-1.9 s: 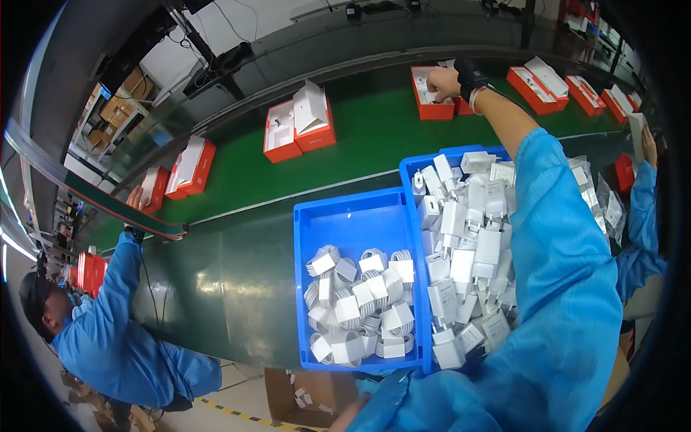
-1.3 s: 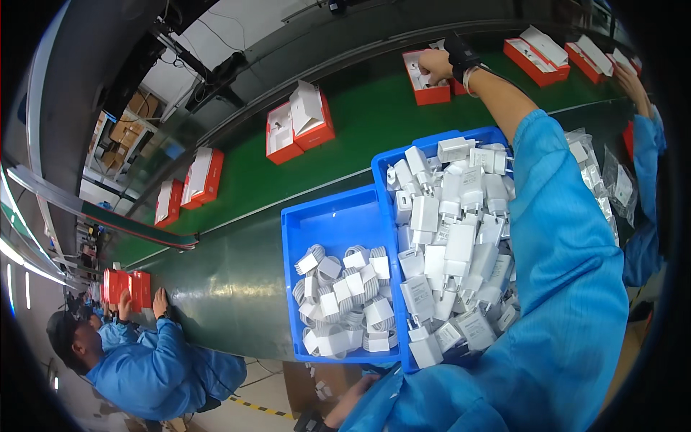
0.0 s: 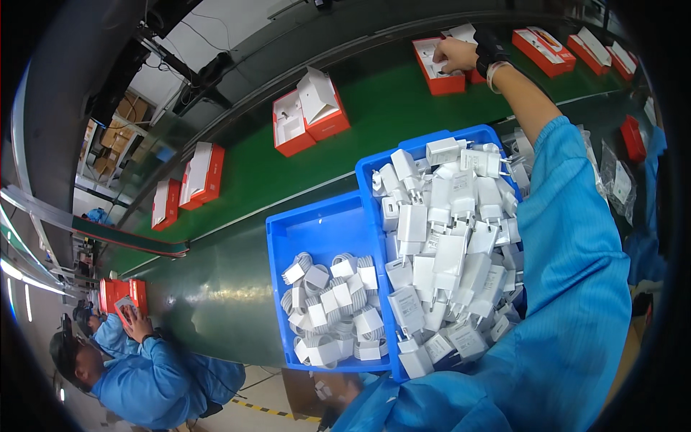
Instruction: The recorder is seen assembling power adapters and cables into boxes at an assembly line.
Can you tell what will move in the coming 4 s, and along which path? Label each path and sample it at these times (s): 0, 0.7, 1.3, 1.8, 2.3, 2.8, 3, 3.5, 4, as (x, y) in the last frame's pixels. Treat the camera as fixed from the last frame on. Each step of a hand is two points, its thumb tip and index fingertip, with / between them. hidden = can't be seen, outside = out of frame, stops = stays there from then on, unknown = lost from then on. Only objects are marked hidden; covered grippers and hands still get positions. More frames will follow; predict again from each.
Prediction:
white power adapter: (480, 163) (480, 163) (480, 163) (476, 150) (335, 63) (354, 74) (357, 74) hidden hidden
left hand: (375, 383)/(368, 370) (379, 384)/(370, 372) (389, 393)/(379, 381) (392, 390)/(381, 376) (384, 393)/(373, 385) (377, 396)/(372, 389) (378, 393)/(356, 390) (385, 390)/(379, 381) (387, 395)/(383, 385)
right hand: (447, 71)/(439, 60) (460, 72)/(449, 62) (462, 110)/(451, 106) (495, 171)/(469, 146) (334, 77)/(324, 58) (358, 82)/(350, 70) (365, 78)/(356, 73) (391, 185)/(373, 176) (380, 284)/(373, 257)

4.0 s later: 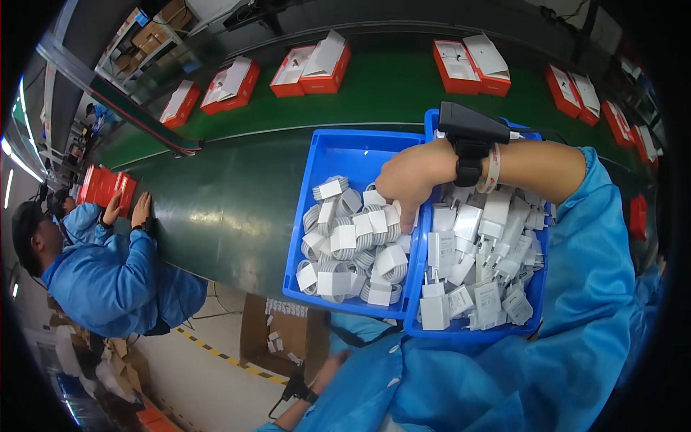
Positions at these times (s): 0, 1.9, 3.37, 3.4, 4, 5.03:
white power adapter: hidden hidden (462, 108) (464, 108) (419, 87) (425, 91)
left hand: (350, 362)/(349, 352) (361, 366)/(362, 354) (347, 371)/(350, 359) (347, 372)/(350, 360) (335, 369)/(331, 367) (344, 358)/(344, 355)
right hand: (412, 226)/(408, 201) (494, 53)/(499, 50) (468, 130)/(443, 100) (467, 129)/(441, 98) (429, 91)/(406, 83) (421, 89)/(413, 96)

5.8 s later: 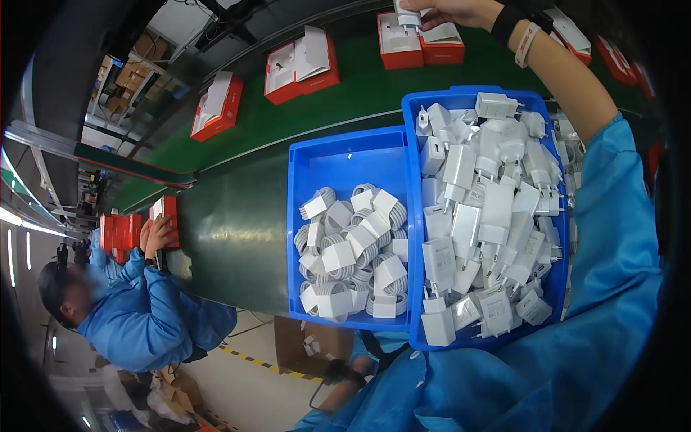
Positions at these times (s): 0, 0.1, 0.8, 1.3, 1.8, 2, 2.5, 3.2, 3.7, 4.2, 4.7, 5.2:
white power adapter: (408, 13) (405, 13) hidden hidden outside (448, 5) (456, 12) (469, 17) hidden hidden hidden outside
left hand: (377, 362)/(376, 361) (378, 361)/(378, 359) (374, 384)/(360, 366) (381, 382)/(364, 366) (382, 367)/(374, 353) (376, 357)/(356, 349) (373, 335)/(372, 328) (372, 330)/(372, 318) (354, 371)/(359, 352) (262, 309)/(270, 304) (396, 85)/(401, 88) (487, 24)/(488, 28)

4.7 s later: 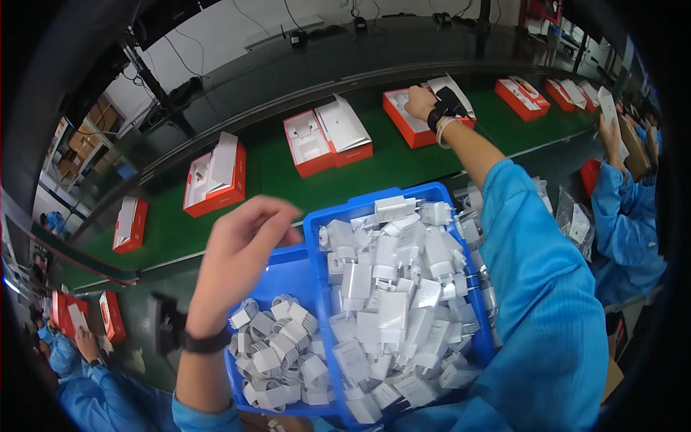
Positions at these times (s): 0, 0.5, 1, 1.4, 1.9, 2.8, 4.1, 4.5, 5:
white power adapter: hidden (424, 71) (377, 88) (404, 77) (441, 90) hidden hidden hidden hidden
coiled white cable: hidden hidden hidden hidden (242, 313) (251, 304) (501, 105) (507, 109) hidden
white power adapter: (436, 213) (436, 213) (436, 213) (436, 213) (436, 213) (436, 213) (436, 213) (436, 213) (437, 132)
left hand: (287, 220)/(294, 218) (383, 129)/(388, 129) (396, 80)/(384, 73) (374, 92)/(348, 89) (249, 339)/(241, 325) (260, 312)/(245, 289) (254, 345)/(249, 330) (255, 345)/(250, 333) (259, 337)/(253, 325)
right hand: (410, 101)/(414, 97) (426, 80)/(424, 80) (414, 105)/(388, 65) (411, 89)/(393, 62) (440, 100)/(436, 83) (306, 268)/(292, 259) (494, 111)/(500, 106) (500, 111)/(506, 112) (440, 220)/(434, 214)

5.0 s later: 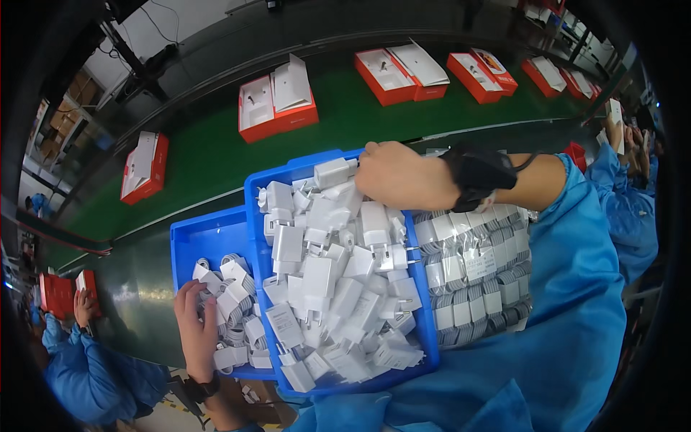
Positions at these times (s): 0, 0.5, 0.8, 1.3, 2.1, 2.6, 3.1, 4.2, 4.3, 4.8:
white power adapter: (384, 99) (388, 45) (387, 47) (397, 52) hidden hidden hidden hidden hidden hidden
coiled white cable: (211, 282) (211, 282) (211, 282) (211, 282) (186, 305) (219, 213) (290, 143) (469, 74) (470, 76) hidden
left hand: (209, 303)/(203, 291) (207, 306)/(202, 293) (209, 309)/(201, 294) (202, 309)/(198, 294) (191, 313)/(186, 293) (219, 225)/(215, 197) (280, 153)/(281, 148) (207, 322)/(204, 310) (208, 322)/(204, 310) (208, 317)/(200, 303)
right hand: (381, 188)/(377, 181) (389, 59)/(384, 39) (385, 53)/(386, 40) (394, 59)/(395, 47) (412, 56)/(420, 56) (258, 238)/(223, 203) (304, 164)/(289, 136) (458, 76)/(462, 74) (459, 75)/(461, 75) (347, 135)/(325, 126)

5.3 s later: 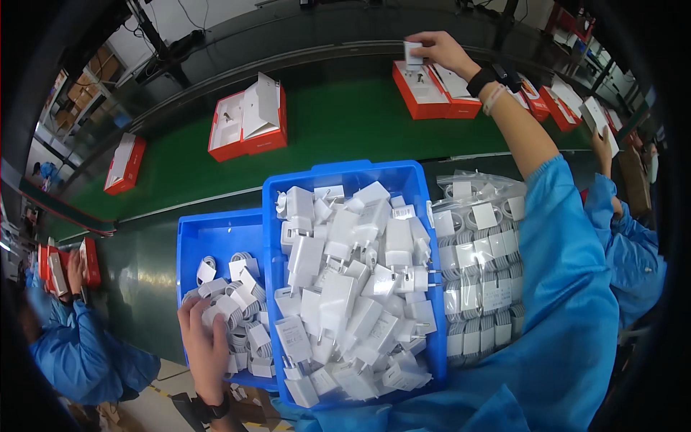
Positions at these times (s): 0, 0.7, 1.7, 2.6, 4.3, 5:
white power adapter: (413, 54) (426, 70) hidden hidden hidden hidden
coiled white cable: (213, 318) (212, 317) (324, 131) (472, 87) hidden hidden
white power adapter: (371, 195) (371, 195) (371, 195) (371, 195) (383, 148) (357, 77)
coiled white cable: hidden (211, 290) hidden (210, 290) (204, 269) (207, 248)
left hand: (217, 320)/(207, 304) (221, 330)/(206, 312) (321, 188)/(296, 111) (205, 304)/(198, 290) (190, 268)/(191, 259) (189, 246)/(191, 238)
right hand: (412, 53)/(406, 43) (427, 75)/(418, 67) (325, 156)/(332, 144) (475, 98)/(479, 92) (375, 167)/(381, 134) (360, 83)/(355, 75)

